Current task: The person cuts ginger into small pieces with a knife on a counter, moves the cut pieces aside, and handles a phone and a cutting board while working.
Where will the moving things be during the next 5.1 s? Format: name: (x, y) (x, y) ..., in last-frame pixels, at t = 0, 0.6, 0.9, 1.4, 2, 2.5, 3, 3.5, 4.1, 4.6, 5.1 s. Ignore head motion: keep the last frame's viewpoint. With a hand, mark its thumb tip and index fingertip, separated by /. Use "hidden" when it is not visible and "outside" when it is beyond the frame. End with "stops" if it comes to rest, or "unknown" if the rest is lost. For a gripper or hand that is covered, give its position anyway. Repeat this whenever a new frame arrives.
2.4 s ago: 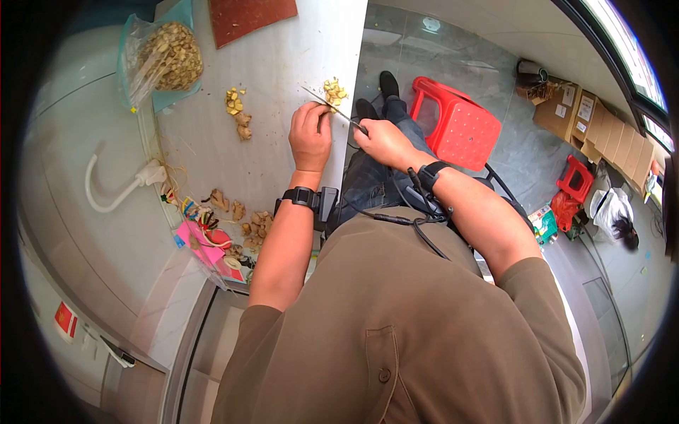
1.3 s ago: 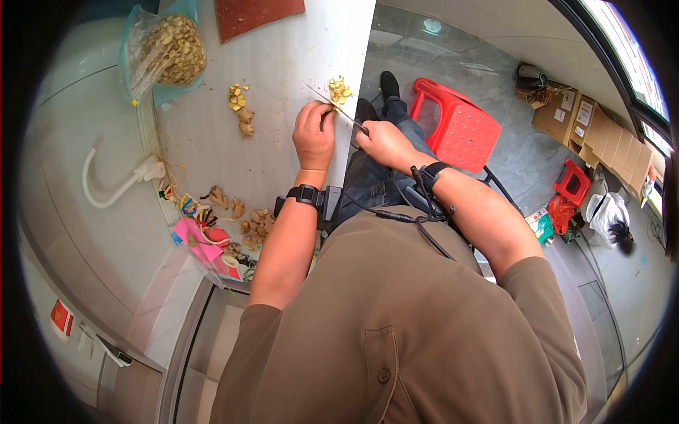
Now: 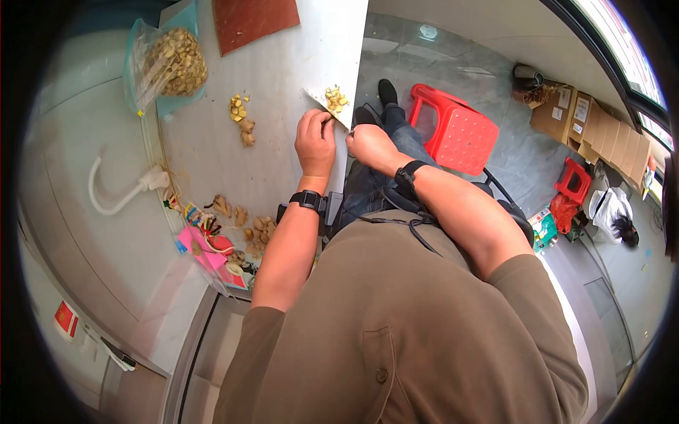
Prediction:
kitchen knife with black handle: (330, 111) (333, 111) (333, 109) (333, 99) (351, 88) (349, 92) (334, 106) (332, 112) (326, 117) (321, 130) (320, 120)
small ginger chunk: (327, 120) (327, 116) (320, 107) hidden hidden hidden hidden (241, 115) (320, 118) stops
left hand: (330, 122)/(326, 116) (330, 120)/(326, 110) (324, 110)/(320, 101) (330, 112)/(317, 95) (344, 90)/(334, 81) (271, 87)/(263, 84) (259, 119)/(246, 111) (250, 118)/(240, 116) (298, 127)/(289, 115) (317, 140)/(316, 128) (248, 121)/(245, 120)
right hand: (349, 139)/(356, 144) (352, 136)/(358, 137) (348, 131)/(357, 129) (347, 124)/(353, 125) (359, 112)/(367, 119) (358, 116)/(368, 122) (348, 127)/(356, 129) (346, 132)/(350, 129) (341, 137)/(348, 132) (338, 148)/(347, 139) (336, 138)/(343, 135)

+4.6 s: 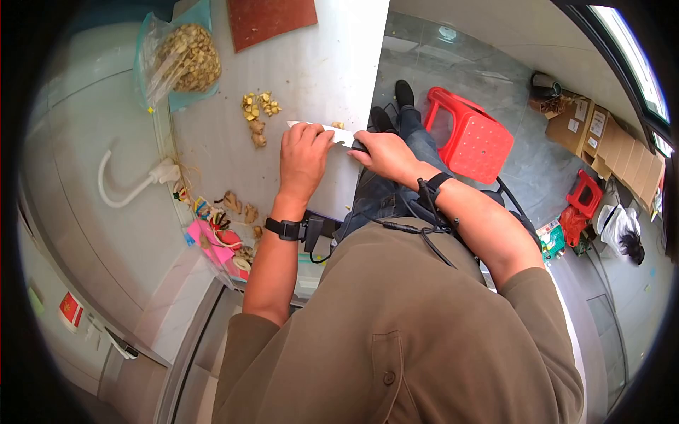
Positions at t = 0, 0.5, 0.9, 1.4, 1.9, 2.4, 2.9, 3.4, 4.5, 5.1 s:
kitchen knife with black handle: (335, 135) (335, 124) (354, 108) (359, 103) (361, 104) (364, 105) (362, 104) (365, 101) (362, 102) (360, 104)
small ginger chunk: (337, 125) (337, 125) (337, 125) (338, 99) (338, 111) (341, 100) (344, 105) (344, 99) stops
left hand: (330, 145)/(330, 132) (261, 122)/(258, 121) (332, 132)/(327, 117) (348, 103)/(335, 93) (341, 113)/(339, 103) (347, 111)/(342, 94) (350, 117)/(345, 108) (346, 104)/(344, 99) stops
right hand: (352, 154)/(361, 144) (350, 144)/(358, 140) (368, 129)/(373, 132) (373, 126)/(376, 131) (373, 126)/(378, 131) (377, 126)/(382, 132) (377, 124)/(378, 130) (377, 123)/(377, 129) (377, 126)/(385, 125) (376, 129)/(390, 133)

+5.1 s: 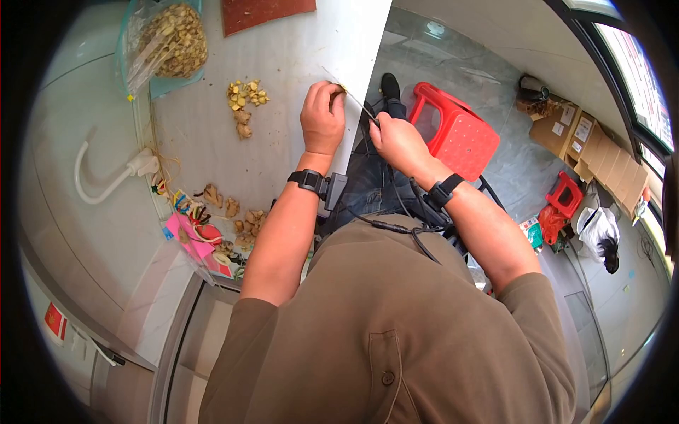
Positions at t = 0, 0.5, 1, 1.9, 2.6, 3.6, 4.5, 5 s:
right hand: (370, 126)/(383, 130) (363, 116)/(374, 122) (373, 126)/(382, 132) (362, 114)/(370, 124) (370, 129)/(377, 133) (363, 129)/(371, 134) (378, 126)/(383, 133) (376, 131)/(379, 135)

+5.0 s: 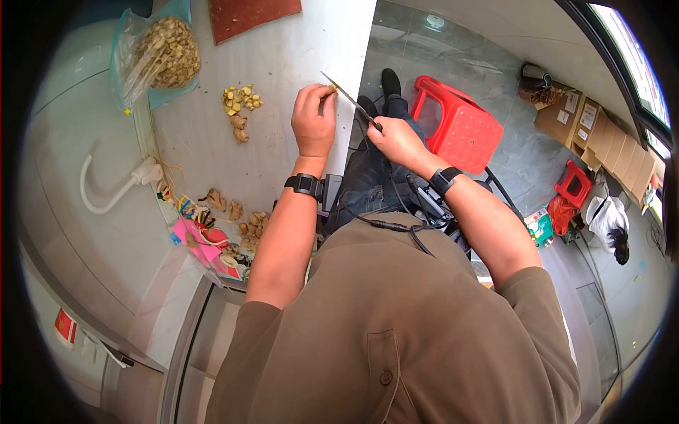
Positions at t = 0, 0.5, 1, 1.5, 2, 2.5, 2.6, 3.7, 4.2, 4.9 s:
kitchen knife with black handle: (353, 101) (352, 104) (343, 90) (352, 96) (355, 96) (353, 98) (353, 98) (353, 103) (348, 104) (342, 96)
right hand: (370, 128)/(374, 131) (370, 128)/(376, 133) (359, 119)/(366, 127) (369, 125)/(374, 130) (371, 124)/(375, 128) (371, 127)/(375, 131) (371, 127)/(377, 132) (371, 131)/(375, 134) (371, 132)/(375, 134) (361, 123)/(372, 130)

